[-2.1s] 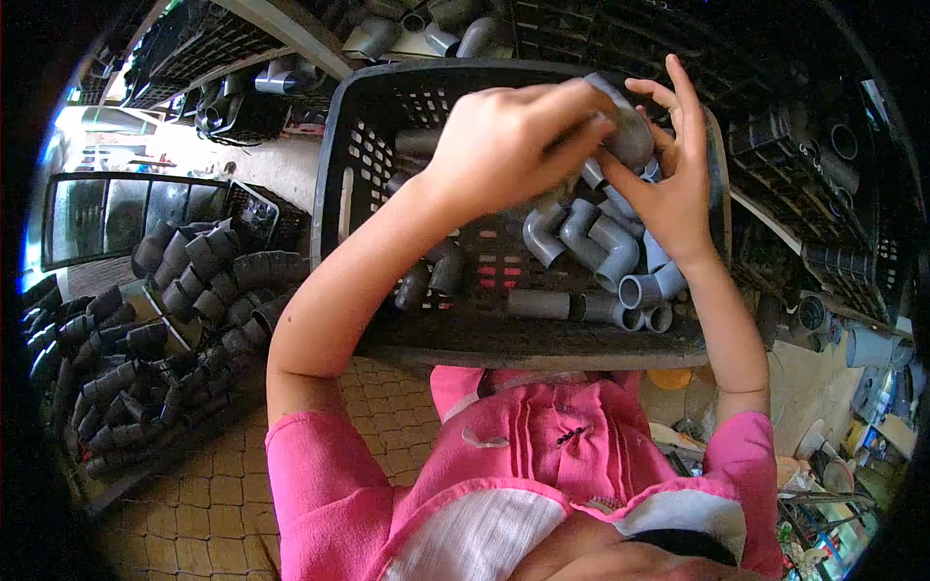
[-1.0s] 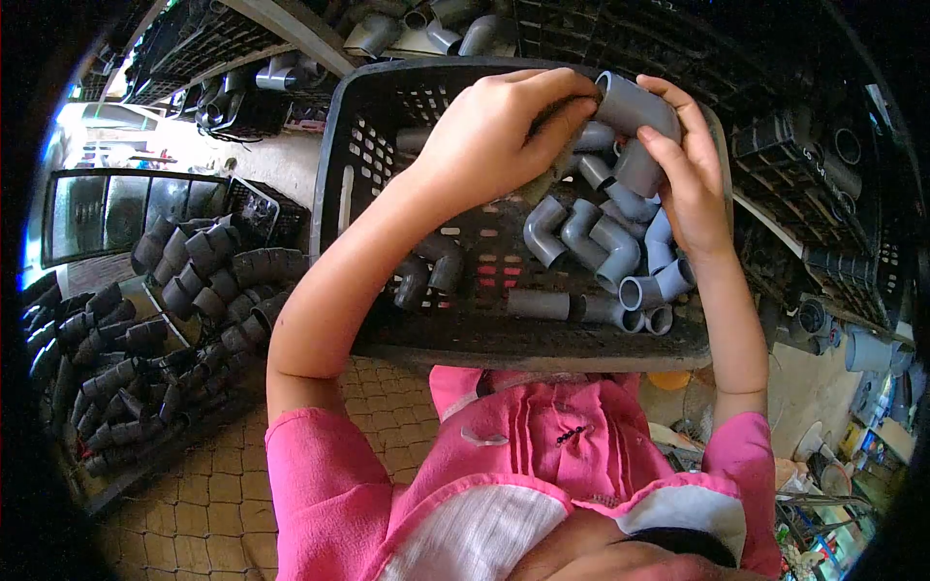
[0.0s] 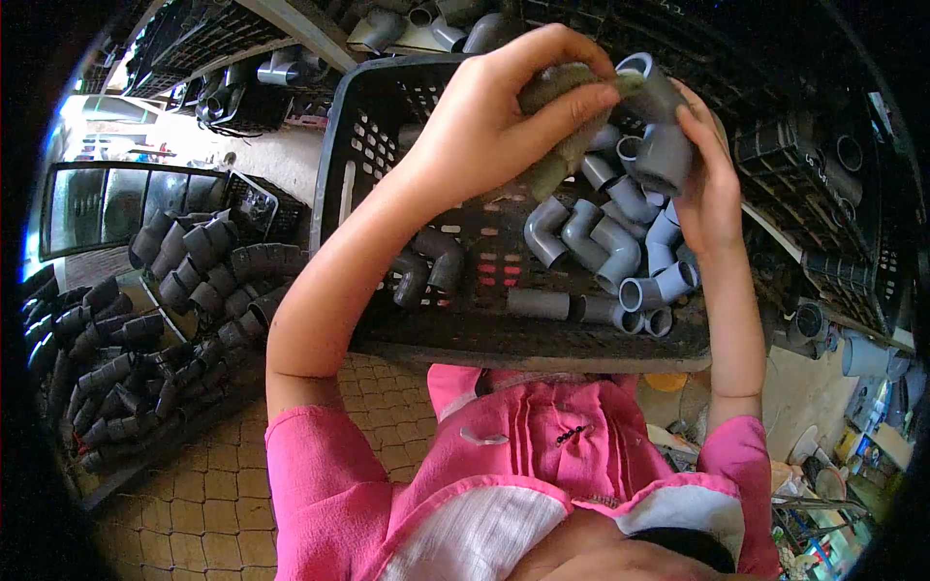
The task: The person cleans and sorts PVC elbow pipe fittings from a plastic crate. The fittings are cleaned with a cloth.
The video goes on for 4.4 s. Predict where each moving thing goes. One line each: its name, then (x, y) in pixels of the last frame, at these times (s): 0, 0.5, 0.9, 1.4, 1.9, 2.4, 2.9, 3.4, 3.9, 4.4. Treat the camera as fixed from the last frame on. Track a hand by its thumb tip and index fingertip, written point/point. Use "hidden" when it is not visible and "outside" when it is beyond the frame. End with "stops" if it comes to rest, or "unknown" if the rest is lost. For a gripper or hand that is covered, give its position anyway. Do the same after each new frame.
grey-green cleaning cloth: (564, 123) (596, 125) (572, 112) (549, 155) (529, 148) (608, 72) (643, 116) (640, 129) (594, 161) (569, 134)
grey PVC elbow fitting: (658, 123) (651, 101) (649, 102) (646, 100) (646, 104) (645, 128) (646, 144) (618, 170) (646, 131) (604, 111)
left hand: (608, 110)/(599, 78) (596, 126)/(592, 107) (599, 114)/(590, 90) (591, 132)/(581, 111) (569, 115)/(558, 95) (587, 86)/(594, 52) (602, 142)/(642, 101) (601, 132)/(638, 103) (588, 130)/(605, 108) (552, 160)/(554, 94)
right hand: (682, 114)/(655, 87) (671, 100)/(649, 78) (665, 107)/(645, 80) (657, 106)/(644, 83) (648, 120)/(656, 84) (608, 144)/(664, 103) (612, 148)/(668, 118) (594, 167)/(627, 129) (605, 156)/(651, 129) (629, 104)/(601, 113)

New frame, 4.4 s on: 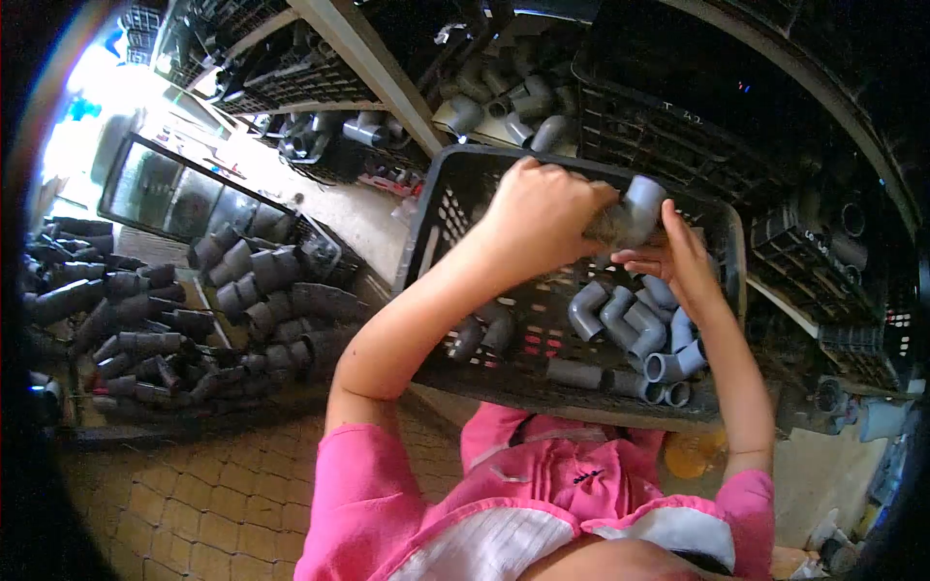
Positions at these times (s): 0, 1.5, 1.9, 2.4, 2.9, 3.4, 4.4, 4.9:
black plastic crate: (567, 286) (567, 286) (567, 286) (567, 286) (567, 286) (578, 304) (541, 342) (519, 363)
grey-green cleaning cloth: (610, 228) (515, 93) (556, 205) (574, 223) (590, 253) (744, 265) hidden hidden
grey PVC elbow fitting: (584, 309) (591, 311) (628, 229) (644, 226) (604, 268) (746, 312) hidden hidden
left hand: (597, 248)/(602, 196) (506, 77)/(504, 74) (565, 177)/(560, 123) (567, 228)/(570, 204) (531, 261)/(545, 193) (406, 259)/(422, 227) unknown
right hand: (657, 204)/(637, 211) (580, 310)/(578, 270) (645, 223)/(623, 226) (645, 227)/(627, 229) (657, 277)/(646, 244) (781, 293)/(770, 270) unknown

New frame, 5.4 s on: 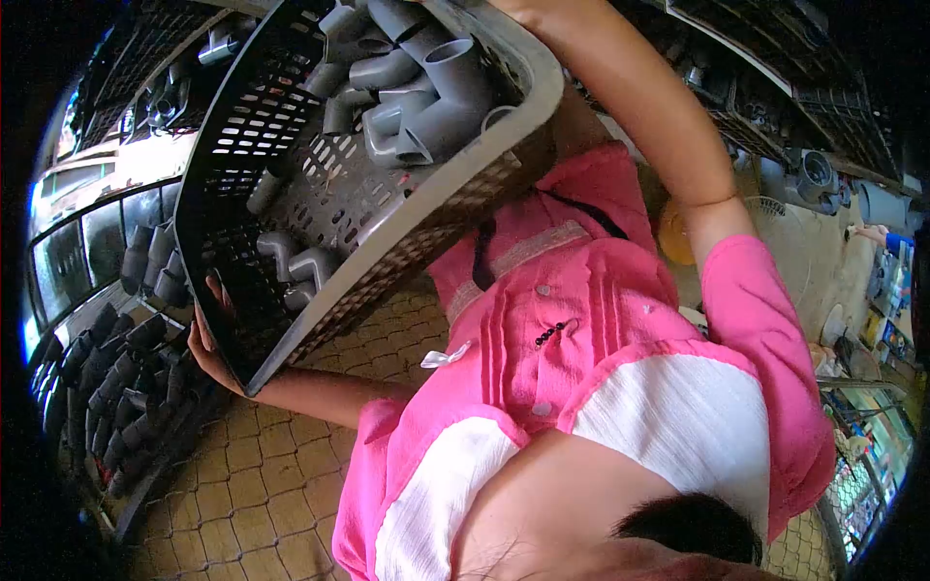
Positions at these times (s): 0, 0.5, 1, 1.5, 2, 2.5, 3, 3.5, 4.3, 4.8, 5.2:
black plastic crate: (349, 189) (333, 169) (338, 158) (362, 153) (384, 133) (383, 135) (398, 141) (398, 138) (482, 51) (484, 28) (484, 15)
left hand: (200, 320)/(203, 283) (186, 290)/(200, 252) (188, 306)/(199, 268) (177, 286)/(195, 241) (219, 244)/(229, 205) (236, 252)/(237, 212) (230, 230)/(230, 193) (204, 252)/(215, 222) (297, 161)/(310, 153) (372, 215)/(370, 218) (380, 219)/(378, 219)

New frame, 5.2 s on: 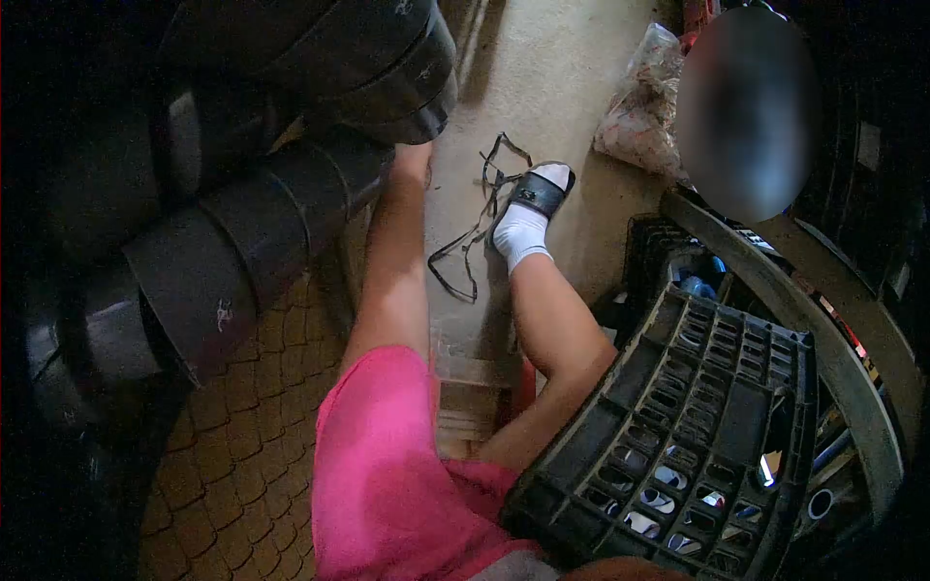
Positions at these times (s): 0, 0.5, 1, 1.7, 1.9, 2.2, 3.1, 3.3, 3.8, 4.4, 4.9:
black plastic crate: (676, 443) (688, 445) (673, 429) (647, 483) (644, 487) (647, 501) (655, 517) (652, 518) (656, 508) (634, 544) outside
grey-green cleaning cloth: hidden hidden hidden (658, 526) (660, 509) (658, 506) (662, 510) (662, 511) (663, 504) (665, 521) outside
grey PVC elbow fitting: hidden hidden hidden hidden hidden (814, 548) (827, 512) (826, 515) (826, 516) hidden hidden
grey PVC elbow fitting: hidden hidden hidden (638, 529) (641, 511) (640, 509) (642, 516) (643, 516) (642, 509) (653, 524) (679, 572)
left hand: (425, 143)/(422, 130) (407, 152)/(405, 135) (422, 143)/(411, 130) unknown
right hand: (647, 531)/(660, 522) (649, 534)/(660, 524) (647, 526)/(657, 516) (630, 536)/(650, 525) (630, 521)/(646, 507) (629, 520)/(649, 500) (634, 526)/(656, 505) (634, 527)/(657, 506) (631, 521)/(655, 499) (649, 533)/(663, 513) (673, 579)/(664, 570)

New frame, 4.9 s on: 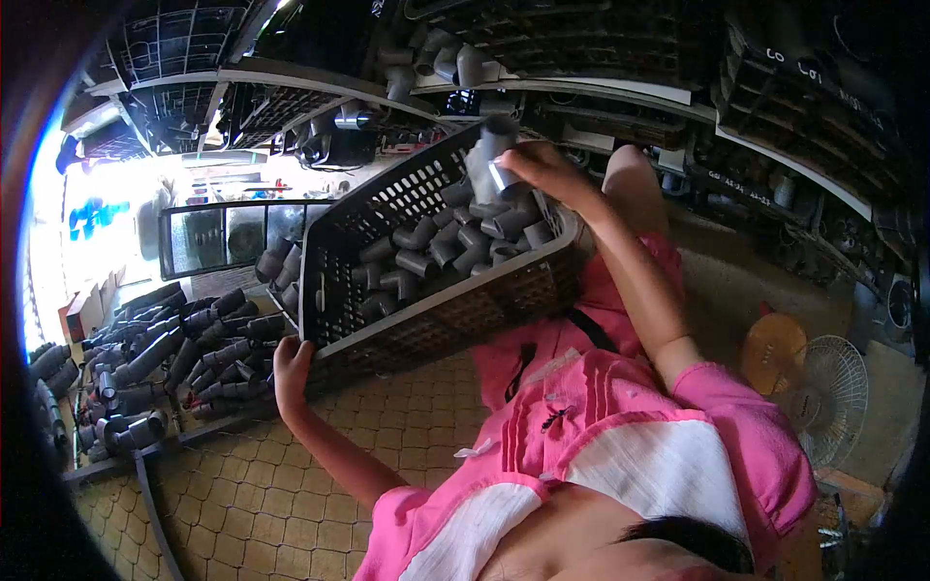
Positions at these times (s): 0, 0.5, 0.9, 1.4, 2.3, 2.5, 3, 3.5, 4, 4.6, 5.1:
black plastic crate: (436, 261) (463, 283) (466, 289) (502, 272) (531, 281) (523, 250) (522, 280) (535, 275) stops
grey-green cleaning cloth: (481, 168) (396, 199) (539, 288) (592, 411) (661, 453) (737, 358) (686, 394) (563, 436) (336, 155) (456, 13) (511, 63)
grey PVC elbow fitting: (501, 154) (419, 169) (614, 350) (615, 497) (662, 525) (757, 447) (695, 482) (575, 496) (431, 182) (536, 50) outside
left hand: (308, 346)/(308, 344) (346, 401)/(346, 392) (321, 368)/(317, 352) (336, 327)/(331, 301) (344, 305)/(339, 232) (327, 321)/(313, 243) (340, 331)/(336, 256) (325, 272)/(302, 234) (318, 163)/(337, 132) (444, 85)/(428, 7) (489, 99)/(468, 9)
right hand: (501, 161)/(503, 176) (405, 189)/(430, 186) (578, 371)/(606, 279) (590, 500)/(657, 447) (644, 519)/(701, 501) (730, 440)/(766, 423) (675, 456)/(715, 423) (557, 492)/(590, 462) (425, 197)/(432, 188) (531, 21)/(504, 22) (556, 7)/outside

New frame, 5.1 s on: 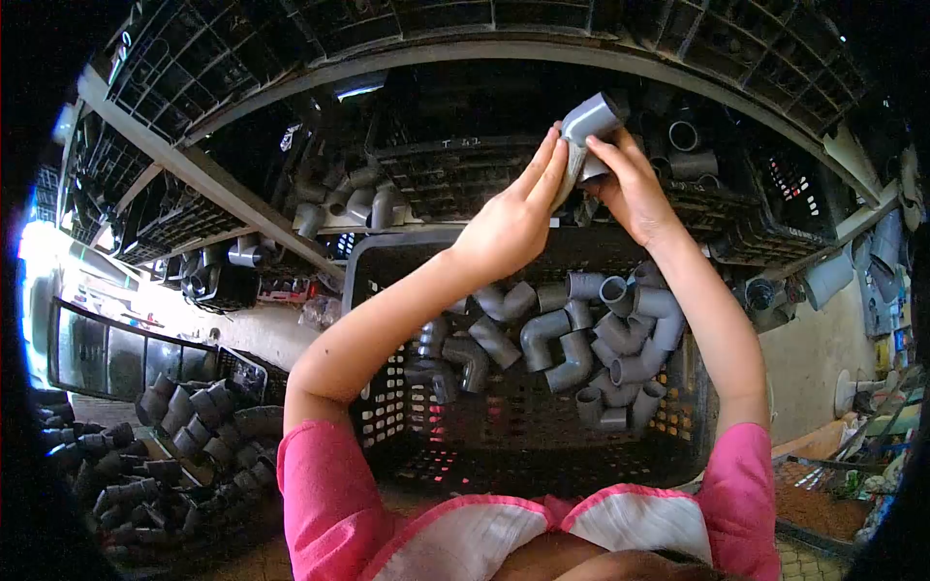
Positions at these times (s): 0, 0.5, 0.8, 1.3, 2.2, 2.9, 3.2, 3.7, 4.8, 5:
grey-green cleaning cloth: (568, 171) (508, 180) (516, 146) (483, 217) (533, 182) (518, 192) (529, 175) (530, 177) (537, 174) (513, 156)
grey PVC elbow fitting: (590, 131) (560, 149) (526, 174) (514, 182) (559, 145) (552, 177) (558, 156) (551, 154) (556, 152) (565, 163)
left hand: (533, 198)/(557, 130) (487, 130)/(537, 140) (495, 149)/(518, 132) (489, 151)/(501, 164) (525, 204)/(539, 154) (514, 189)/(515, 159) (521, 207)/(532, 168) (512, 199)/(526, 159) (520, 216)/(546, 169) (508, 198)/(526, 146)
right hand: (590, 141)/(578, 124) (564, 144)/(578, 119) (537, 196)/(549, 142) (538, 192)/(524, 146) (583, 153)/(561, 139) (566, 179)/(547, 172) (564, 165)/(560, 140) (571, 165)/(562, 144) (567, 166)/(554, 158) (569, 168)/(551, 163)

